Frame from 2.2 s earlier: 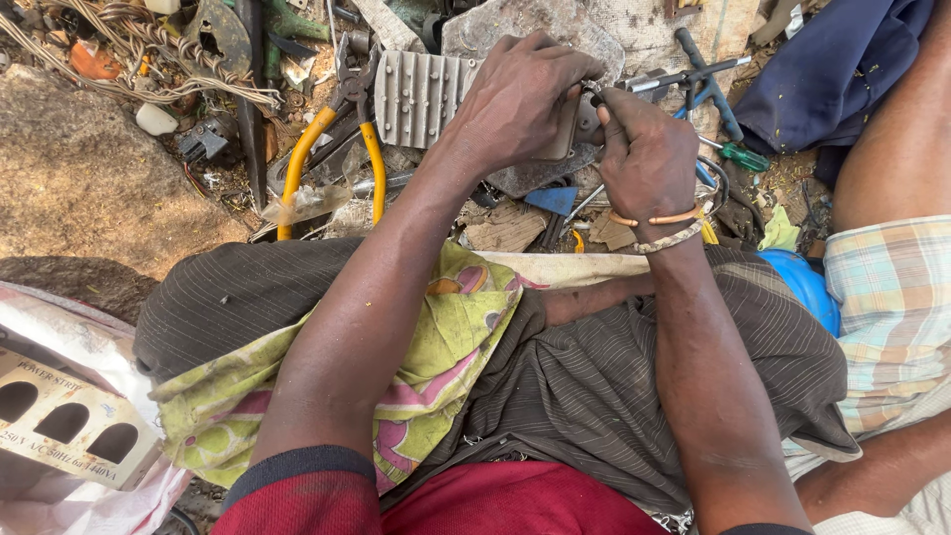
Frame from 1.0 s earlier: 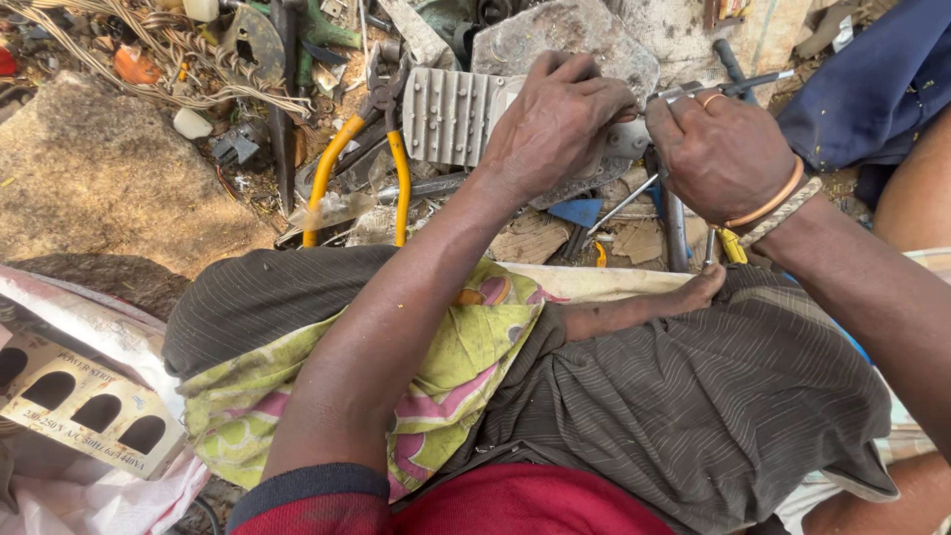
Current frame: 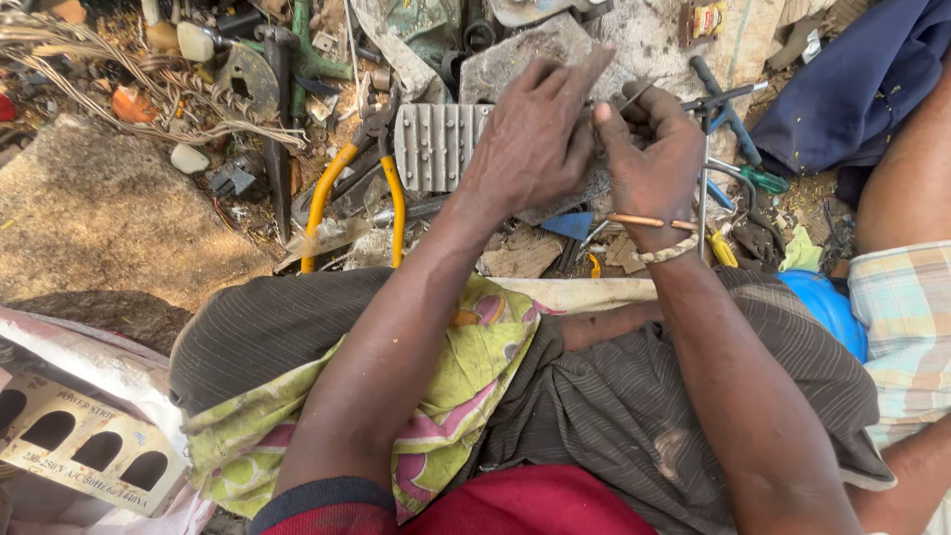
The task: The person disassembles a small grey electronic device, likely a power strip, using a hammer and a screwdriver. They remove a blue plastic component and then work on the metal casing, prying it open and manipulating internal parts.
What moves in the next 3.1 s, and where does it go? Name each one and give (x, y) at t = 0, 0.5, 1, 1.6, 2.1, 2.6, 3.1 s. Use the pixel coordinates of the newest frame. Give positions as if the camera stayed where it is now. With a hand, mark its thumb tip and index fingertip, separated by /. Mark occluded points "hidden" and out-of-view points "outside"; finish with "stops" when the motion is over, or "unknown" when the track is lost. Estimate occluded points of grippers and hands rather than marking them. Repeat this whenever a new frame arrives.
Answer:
small hex key: (620, 102) (610, 87) (600, 72) hidden hidden hidden hidden
left hand: (584, 126)/(599, 50) (611, 118)/(634, 59) (591, 88)/(601, 39) (577, 89)/(554, 76) (549, 29)/(547, 51) (500, 6)/(503, 4) outside
right hand: (602, 108)/(622, 90) (615, 108)/(611, 87) (590, 91)/(585, 78) (583, 109)/(575, 87) (587, 230)/(596, 199) (633, 206)/(639, 190) (684, 116)/(694, 108)

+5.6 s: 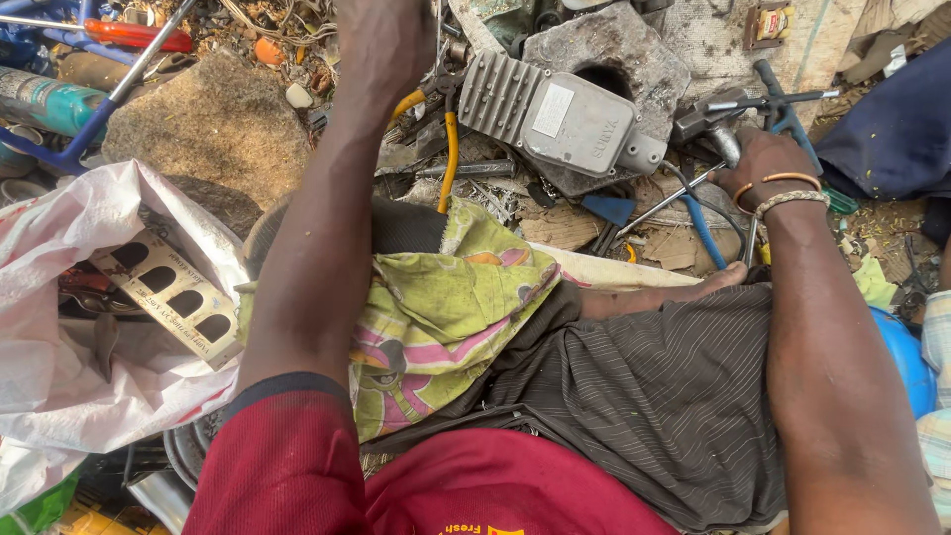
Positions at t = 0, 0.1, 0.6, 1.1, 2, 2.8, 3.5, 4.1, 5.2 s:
steel hammer: (722, 138) (722, 137) (717, 133) (713, 134) (708, 138) (703, 151) (717, 151) (749, 126) (785, 182)
flat metal bar: hidden hidden (449, 123) (478, 110) (560, 73) (635, 70) (631, 78) (650, 89) (652, 103)
yellow-handled pliers: (426, 126) (426, 126) (390, 113) (382, 110) (395, 108) stops
right hand: (702, 178)/(735, 139) (701, 175)/(734, 138) (694, 167)/(728, 133) (697, 167)/(721, 127) (696, 171)/(722, 132) (690, 183)/(722, 153) (710, 182)/(739, 147) (730, 164)/(763, 135) (729, 193)/(773, 164)

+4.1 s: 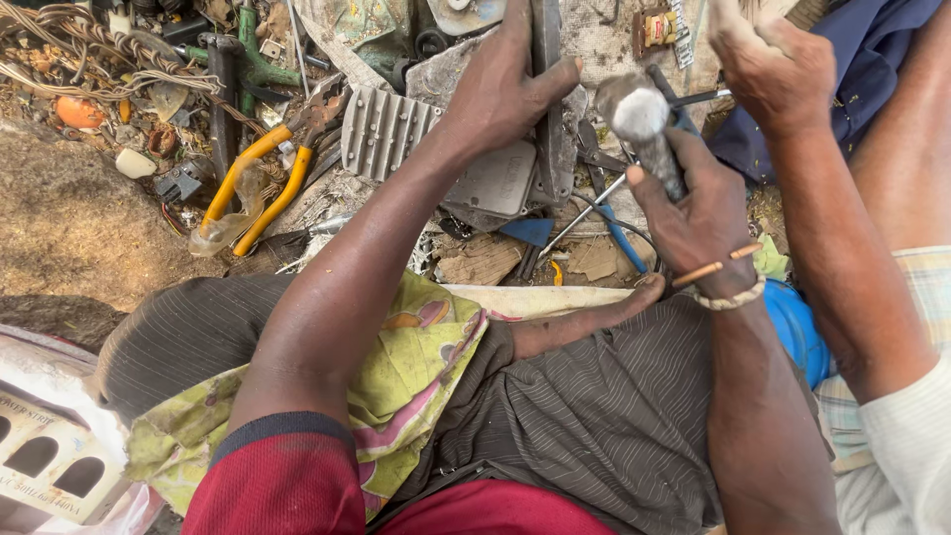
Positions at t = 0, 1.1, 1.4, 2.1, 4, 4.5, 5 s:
steel hammer: (648, 134) (681, 202) (690, 184) (726, 169) (674, 165) (672, 170) (680, 202)
flat metal bar: (548, 92) (552, 104) (554, 106) (553, 124) hidden hidden hidden
left hand: (573, 68)/(534, 5) (578, 74)/(522, 18) (580, 78)/(523, 24) (583, 78)/(551, 30) unknown
right hand: (635, 171)/(662, 138) (639, 207)/(676, 177) (652, 190)/(680, 167) (674, 194)/(697, 170) (670, 199)/(687, 164) (663, 193)/(678, 154) (633, 42)/(607, 16)

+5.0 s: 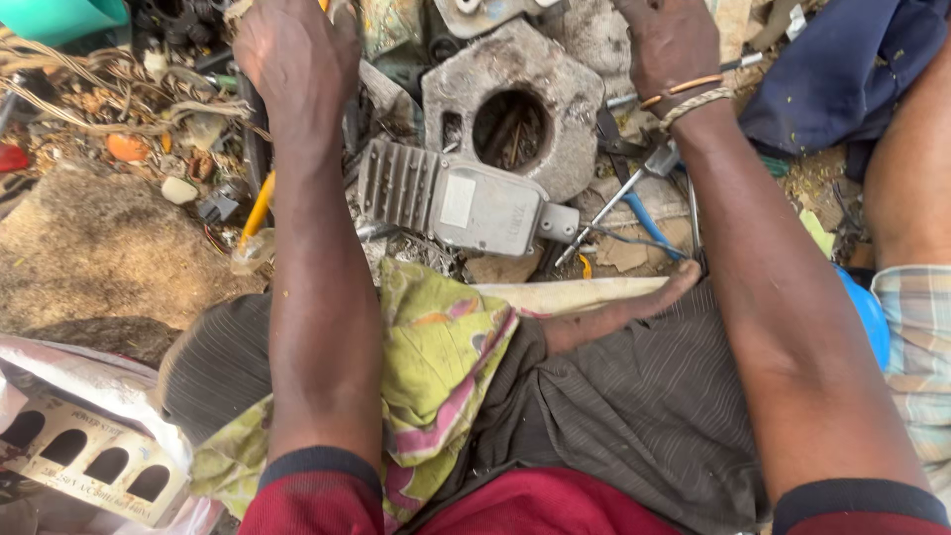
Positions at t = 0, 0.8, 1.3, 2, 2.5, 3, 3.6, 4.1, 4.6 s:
grey finned metal device: (464, 202) (464, 202) (464, 202) (465, 182) (465, 179) (467, 179) (468, 180) (474, 186) (475, 186)
left hand: outside (593, 104)/(538, 81) (583, 194)/(560, 178) (540, 222)/(566, 118) (527, 183)/(569, 115) (534, 182)/(571, 119) (532, 179)/(573, 126) (539, 194)/(572, 140) (498, 187)/(529, 109)
right hand: (649, 24)/outside (653, 123)/(658, 119) (627, 167)/(616, 160) (593, 169)/(599, 153) (586, 169)/(597, 165) (594, 171)/(600, 165) (619, 192)/(619, 174) (627, 168)/(592, 145) (593, 120)/(612, 103)

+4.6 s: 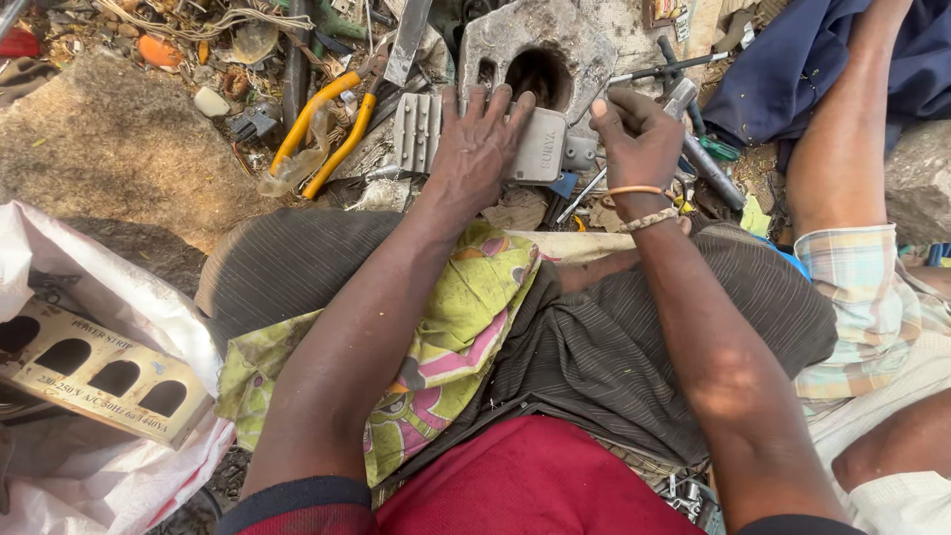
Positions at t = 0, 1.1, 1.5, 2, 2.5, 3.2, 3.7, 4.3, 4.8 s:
left hand: (493, 161)/(530, 88) (489, 158)/(501, 76) (486, 163)/(507, 81) (482, 156)/(508, 87) (482, 171)/(507, 84) (481, 161)/(515, 85) stops
right hand: (592, 96)/(605, 85) (533, 107)/(538, 81) (527, 161)/(542, 153) (590, 160)/(609, 151) (546, 78)/(551, 69) (591, 89)/(591, 79) (563, 167)/(573, 163) (606, 119)/(608, 116) (585, 174)/(594, 171)

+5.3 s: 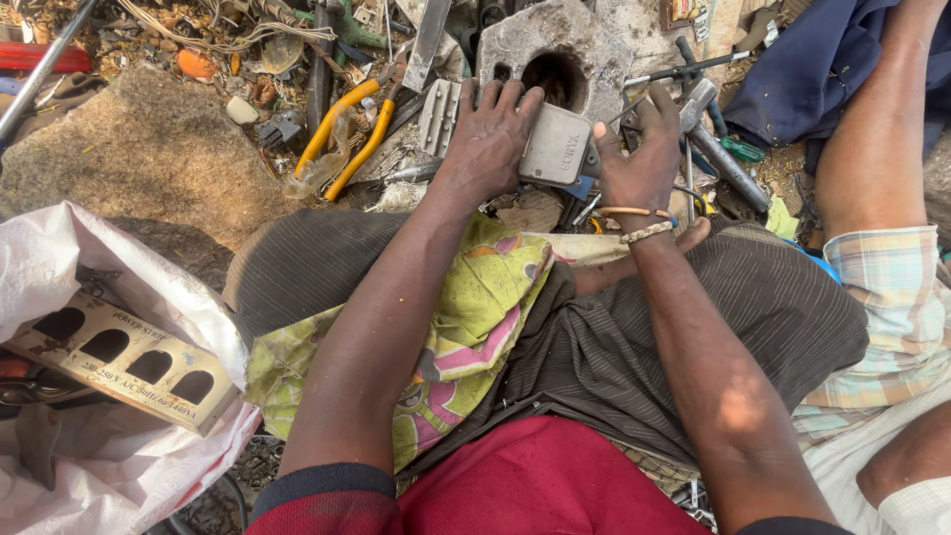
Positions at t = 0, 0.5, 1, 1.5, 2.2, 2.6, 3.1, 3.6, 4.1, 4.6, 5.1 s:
small hex key: (588, 141) (570, 132) (592, 142) (597, 135) (604, 125) (608, 139) (614, 157) (620, 174) (596, 144) (569, 143) hidden
right hand: (592, 127)/(635, 99) (564, 180)/(564, 167) (574, 174)/(591, 167) (592, 81)/(600, 65) (631, 103)/(629, 89) (565, 164)/(570, 157) (544, 110)/(545, 93) (633, 140)/(642, 125) (567, 180)/(574, 173) (555, 169)/(582, 169) (562, 163)/(611, 132)

